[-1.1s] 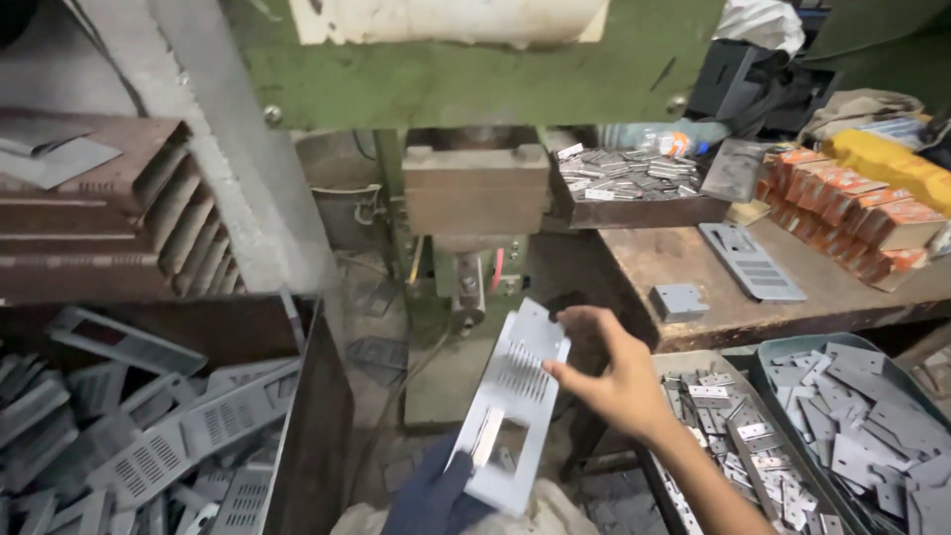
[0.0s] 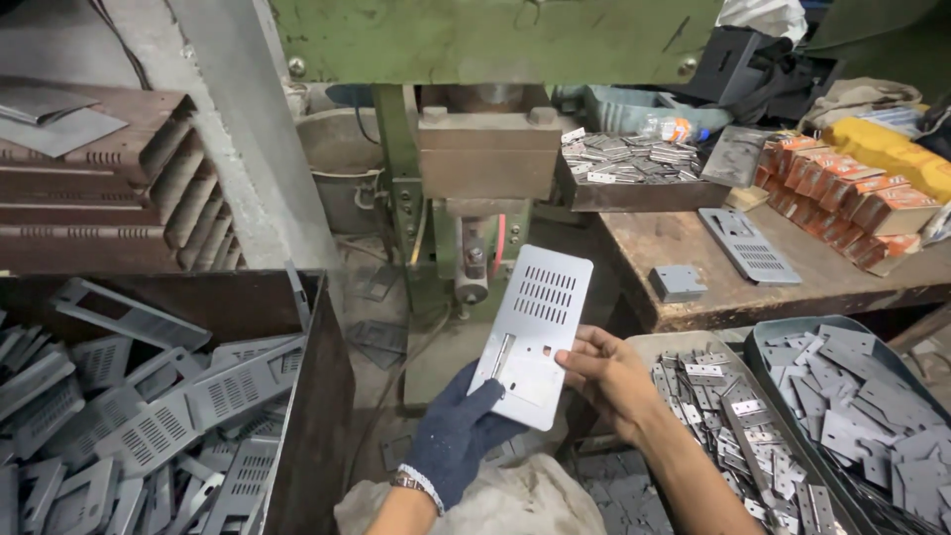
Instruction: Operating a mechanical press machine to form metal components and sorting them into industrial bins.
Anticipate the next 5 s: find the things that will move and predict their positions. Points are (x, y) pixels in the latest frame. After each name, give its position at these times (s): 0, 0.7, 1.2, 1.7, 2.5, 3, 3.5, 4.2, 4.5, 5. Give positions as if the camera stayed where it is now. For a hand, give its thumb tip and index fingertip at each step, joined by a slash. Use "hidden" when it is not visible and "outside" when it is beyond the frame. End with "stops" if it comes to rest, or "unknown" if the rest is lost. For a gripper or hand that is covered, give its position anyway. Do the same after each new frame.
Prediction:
gray vented metal panel with hinged flap: (532, 337) (516, 331) (522, 327) (523, 327) (524, 325) (535, 286) (507, 259) stops
left hand: (492, 380)/(507, 357) (467, 370)/(469, 353) (474, 365)/(474, 350) (474, 367)/(479, 350) (472, 363)/(479, 347) (485, 321)/(488, 303) (460, 276)/(473, 272) (456, 296)/(458, 268) (465, 282)/(467, 259) (467, 282)/(467, 254)
right hand: (559, 352)/(558, 334) (537, 352)/(545, 342) (544, 344)/(549, 339) (544, 348)/(548, 340) (545, 346)/(555, 340) (560, 295)/(564, 282) (532, 248)/(534, 242) (534, 246)/(535, 242) (539, 235)/(541, 231) (542, 236)/(545, 232)

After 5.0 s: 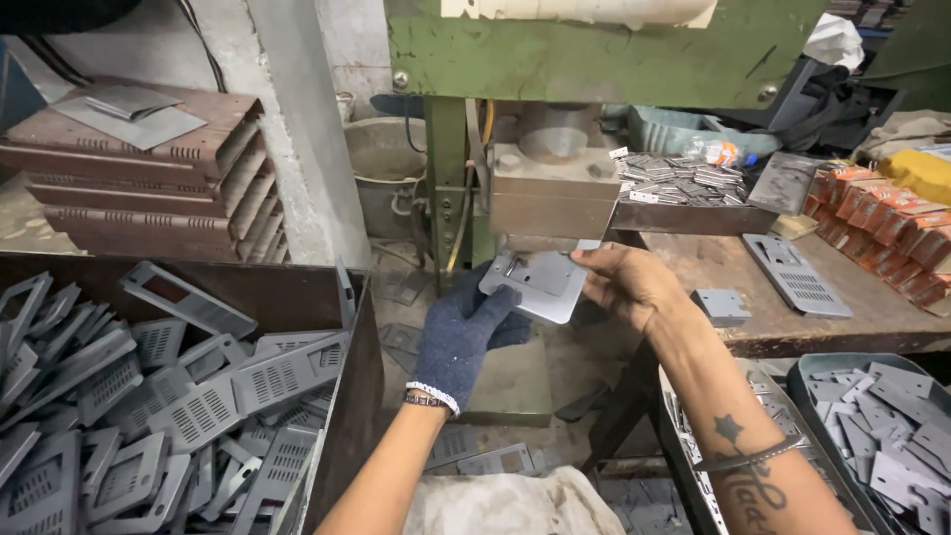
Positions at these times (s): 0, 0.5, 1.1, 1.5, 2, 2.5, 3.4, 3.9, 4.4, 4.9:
gray vented metal panel with hinged flap: (544, 273) (552, 265) (551, 265) (553, 261) (553, 269) (556, 259) (623, 349) (631, 360) (601, 364) (593, 378)
left hand: (507, 293)/(507, 265) (505, 314)/(496, 270) (501, 315)/(490, 272) (513, 290)/(511, 261) (513, 278)/(515, 260) (524, 290)/(528, 286) (531, 364)/(526, 352) (540, 371)/(534, 347) (544, 376)/(535, 334) (481, 323)/(500, 321)
right hand: (580, 252)/(583, 249) (577, 265)/(581, 251) (571, 271)/(582, 259) (584, 253)/(587, 251) (584, 246)/(586, 246) (585, 246)/(593, 242) (606, 382)/(612, 365) (624, 389)/(627, 367) (616, 385)/(613, 367) (604, 394)/(605, 372)

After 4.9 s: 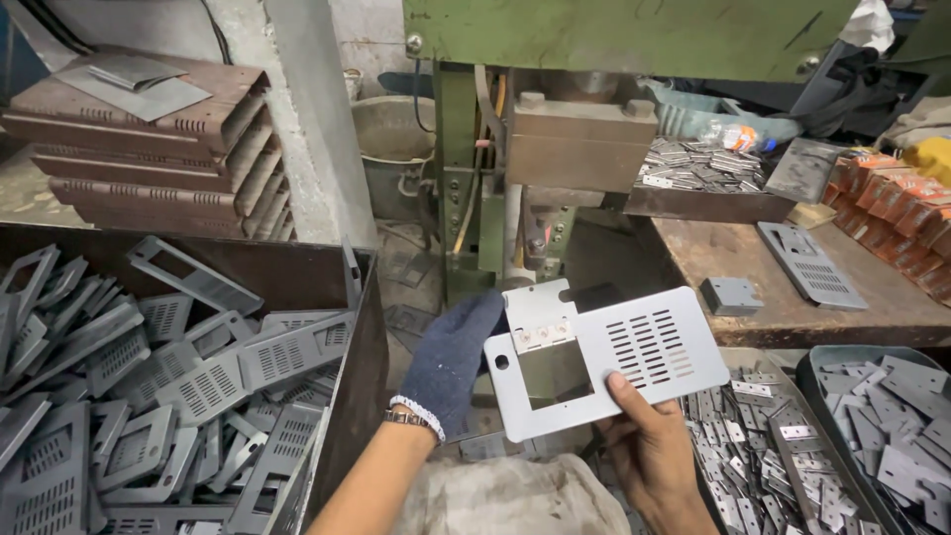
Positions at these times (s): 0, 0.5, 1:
gray vented metal panel with hinged flap: (606, 363) (622, 344) (613, 349)
left hand: (493, 304)/(512, 303) (539, 365)/(545, 342) (533, 363)/(533, 346)

